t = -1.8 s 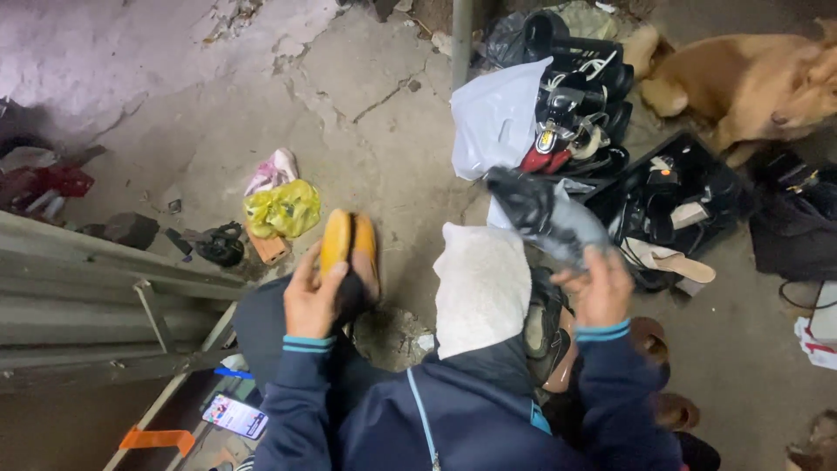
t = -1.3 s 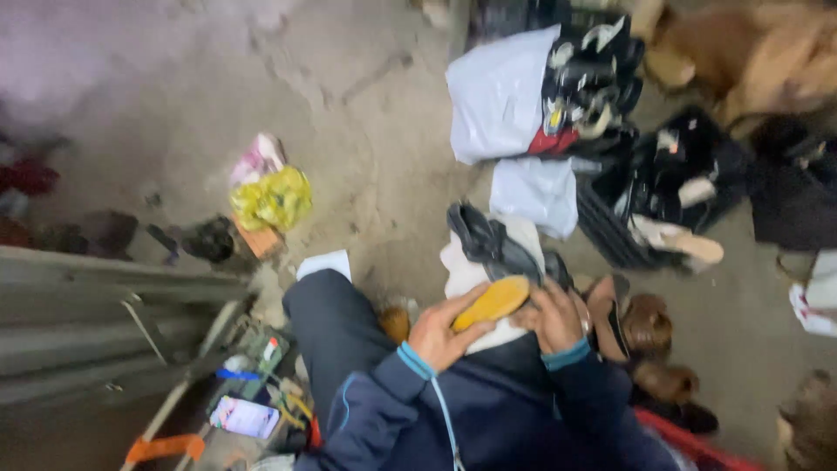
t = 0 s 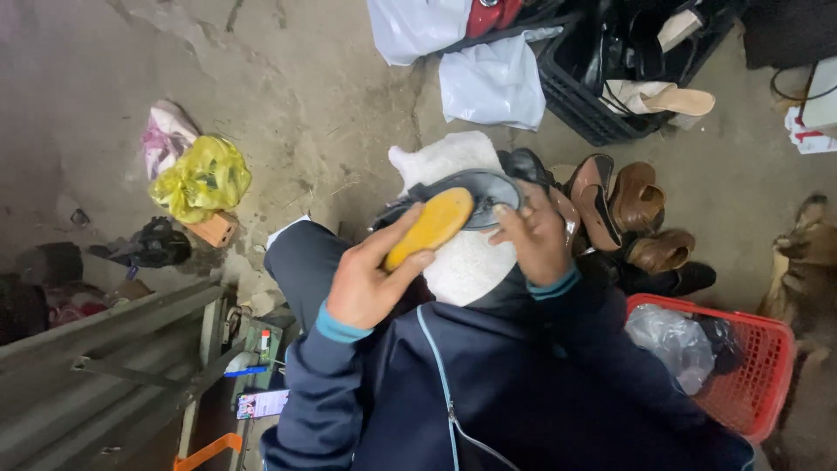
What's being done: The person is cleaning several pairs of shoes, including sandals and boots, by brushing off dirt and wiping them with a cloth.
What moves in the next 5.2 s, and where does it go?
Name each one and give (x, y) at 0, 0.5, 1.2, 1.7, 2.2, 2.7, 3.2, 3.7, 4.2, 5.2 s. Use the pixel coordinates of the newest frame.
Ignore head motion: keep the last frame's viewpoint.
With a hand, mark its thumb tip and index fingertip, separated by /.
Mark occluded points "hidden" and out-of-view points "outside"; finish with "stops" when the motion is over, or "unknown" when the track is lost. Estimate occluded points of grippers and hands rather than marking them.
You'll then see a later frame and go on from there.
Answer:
yellow wooden shoe brush: (430, 228) (415, 247) (413, 221) (387, 197) (391, 200) (416, 187) (349, 170) (396, 198) (393, 213) (437, 221)
black strappy sandal: (451, 204) (462, 225) (455, 231) (459, 224) (470, 224) (454, 213) (444, 210) (437, 202) (425, 201) (419, 168)
left hand: (432, 253)/(415, 202) (412, 268)/(396, 232) (415, 241)/(394, 206) (395, 227)/(374, 193) (390, 227)/(377, 188) (407, 203)/(403, 175) (350, 198)/(336, 161) (401, 230)/(382, 198) (400, 239)/(372, 205) (426, 245)/(403, 212)
right hand: (502, 206)/(505, 183) (462, 149)/(462, 134) (452, 194)/(448, 161) (431, 193)/(415, 166) (501, 220)/(488, 195) (497, 182)/(469, 178) (486, 187)/(475, 171) (478, 180)/(473, 172) (465, 182)/(452, 177) (479, 175)/(448, 163)

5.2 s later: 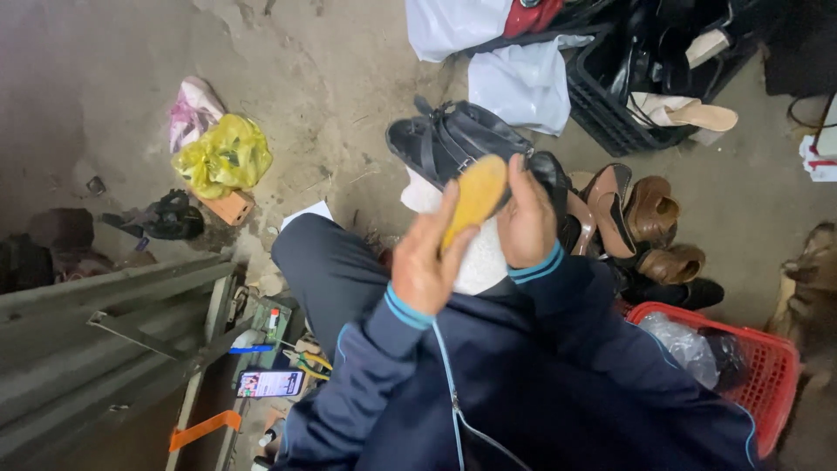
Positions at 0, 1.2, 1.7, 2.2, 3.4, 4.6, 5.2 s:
yellow wooden shoe brush: (475, 199) (477, 219) (487, 198) (476, 195) (480, 231) (427, 200) (427, 212)
black strappy sandal: (460, 148) (462, 159) (457, 160) (459, 171) (476, 177) (480, 182) (482, 185)
left hand: (461, 223)/(444, 187) (463, 246)/(444, 209) (472, 219)/(457, 178) (467, 223)/(453, 178) (462, 251)/(457, 232) (436, 225)/(418, 192) (423, 228)/(403, 198)
right hand: (520, 158)/(489, 146) (516, 165)/(479, 146) (529, 167)/(488, 149) (498, 190)/(486, 171) (530, 171)/(523, 157) (535, 185)/(526, 176) (538, 193)/(527, 181)

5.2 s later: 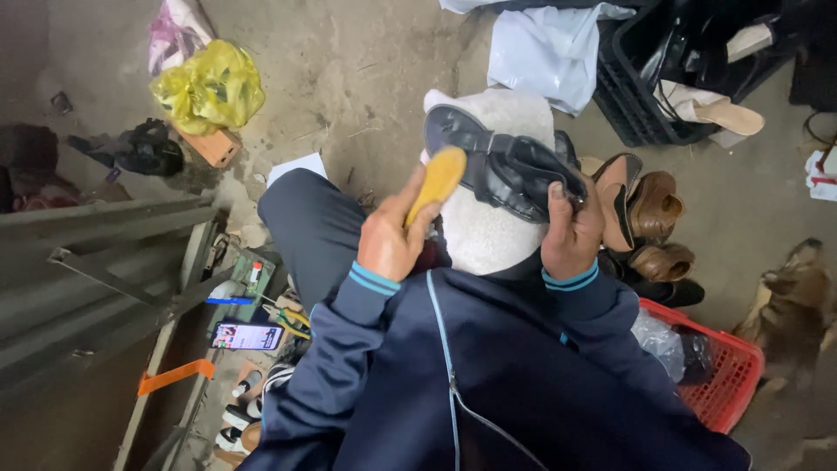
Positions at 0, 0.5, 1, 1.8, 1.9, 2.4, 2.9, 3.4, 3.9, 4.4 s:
yellow wooden shoe brush: (437, 184) (477, 210) (497, 211) (419, 178) (447, 184) (436, 139) (444, 173) (449, 177) (468, 179) (453, 238)
black strappy sandal: (504, 164) (507, 153) (507, 152) (529, 157) (523, 157) (537, 155) (531, 110) (502, 140) (507, 144) (519, 146)
left hand: (431, 201)/(413, 165) (471, 239)/(462, 198) (487, 234)/(481, 194) (425, 212)/(408, 174) (439, 210)/(423, 172) (437, 164)/(423, 122) (439, 199)/(426, 155) (446, 203)/(433, 162) (460, 207)/(453, 163) (448, 256)/(443, 217)
right hand: (564, 180)/(552, 165) (563, 174)/(553, 158) (560, 183)/(561, 161) (595, 179)/(588, 158) (595, 178)/(584, 159) (595, 147)/(591, 129) (499, 108)/(600, 53) (518, 130)/(547, 67) (518, 128)/(538, 80) (533, 131)/(557, 88)

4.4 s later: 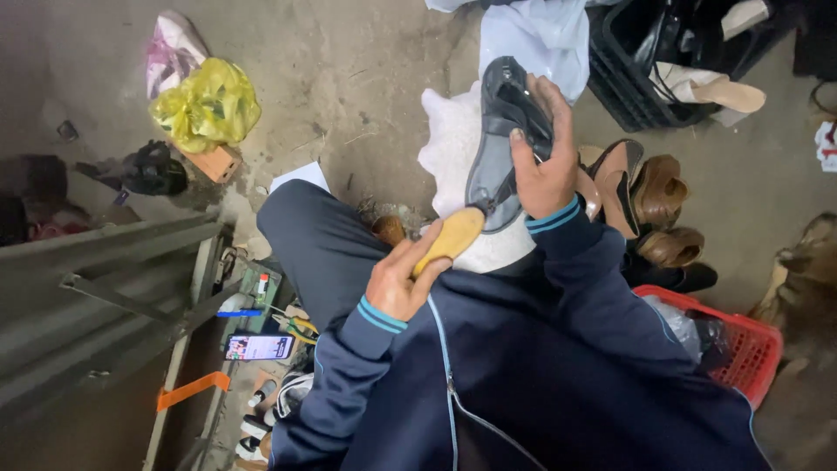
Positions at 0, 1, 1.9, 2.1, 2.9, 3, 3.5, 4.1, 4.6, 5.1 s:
yellow wooden shoe brush: (449, 239) (468, 188) (464, 183) (455, 181) (473, 140) (490, 155) (444, 134) (466, 167) (466, 196) (479, 183)
black strappy sandal: (507, 144) (493, 191) (501, 183) (497, 184) (497, 193) (491, 194) (492, 194) stops
left hand: (445, 258)/(437, 219) (463, 208)/(441, 172) (458, 209)/(447, 170) (458, 210)/(444, 168) (478, 177)/(461, 132) (483, 183)/(468, 138) (455, 166)/(437, 122) (464, 195)/(444, 153) (453, 217)/(449, 179) (459, 203)/(461, 162)
right hand: (520, 128)/(541, 83) (525, 155)/(524, 149) (506, 150)/(534, 114) (527, 123)/(534, 127) (531, 116)/(511, 108) (540, 119)/(515, 117) (543, 145)/(521, 145) (488, 168)/(518, 118) (534, 136)/(530, 131) (525, 136)/(529, 135)

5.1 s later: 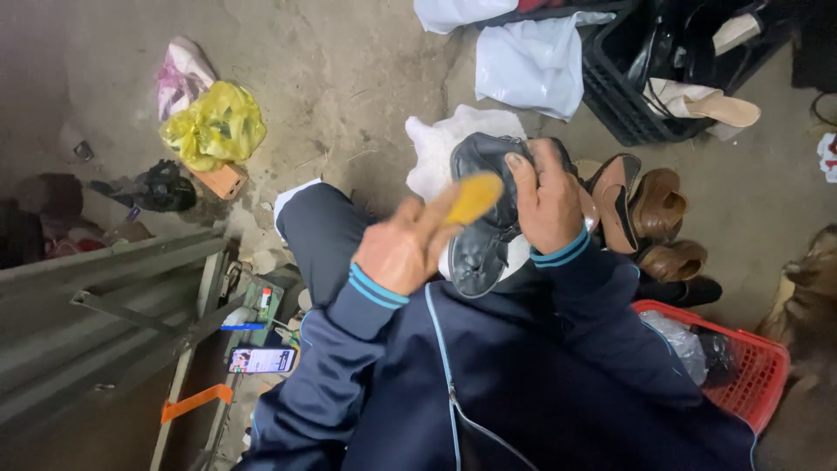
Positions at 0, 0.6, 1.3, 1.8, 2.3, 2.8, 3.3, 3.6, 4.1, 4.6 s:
yellow wooden shoe brush: (469, 201) (419, 172) (447, 169) (444, 163) (442, 151) (422, 155) (430, 201) (430, 196) (423, 229) (441, 182)
black strappy sandal: (489, 213) (487, 209) (488, 212) (490, 207) (485, 206) (496, 208) (501, 175) (515, 174) (488, 155) (473, 150)
left hand: (451, 220)/(451, 181) (426, 203)/(410, 162) (442, 191)/(422, 148) (445, 183)/(428, 142) (455, 181)/(438, 144) (436, 176)/(419, 143) (435, 221)/(414, 178) (429, 224)/(414, 189) (425, 251)/(418, 209) (438, 215)/(420, 177)
right hand: (514, 155)/(520, 153) (518, 153)/(520, 154) (525, 153)/(530, 150) (521, 157)/(539, 138) (516, 162)/(522, 145) (525, 155)/(519, 135) (493, 201)/(479, 201) (494, 210)/(485, 209) (536, 214)/(510, 196) (486, 202)/(489, 169)

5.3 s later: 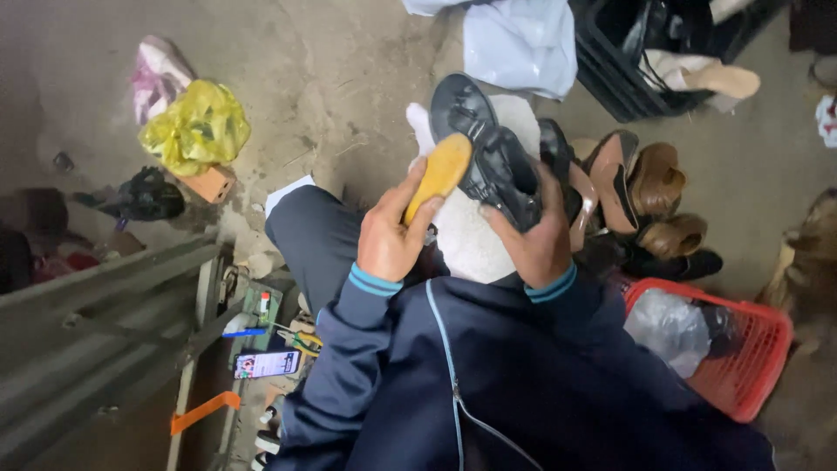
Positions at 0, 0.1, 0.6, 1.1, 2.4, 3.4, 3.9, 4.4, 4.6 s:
yellow wooden shoe brush: (438, 175) (441, 190) (455, 192) (429, 174) (438, 154) (413, 133) (424, 183) (439, 205) (476, 228)
black strappy sandal: (485, 150) (487, 150) (484, 158) (487, 170) (532, 193) stops
left hand: (438, 200)/(420, 159) (440, 210)/(425, 167) (448, 210)/(439, 176) (441, 200)/(426, 160) (438, 184)/(425, 141) (415, 166)/(402, 119) (430, 207)/(408, 170) (452, 237)/(438, 207) (471, 250)/(458, 215)
right hand: (487, 199)/(540, 153) (502, 181)/(533, 153) (538, 167)/(528, 166) (542, 173)/(532, 172) (600, 180)/(590, 181) (609, 180)/(596, 171) (601, 186)/(592, 182) (598, 194)/(589, 197) (596, 196)/(586, 195)

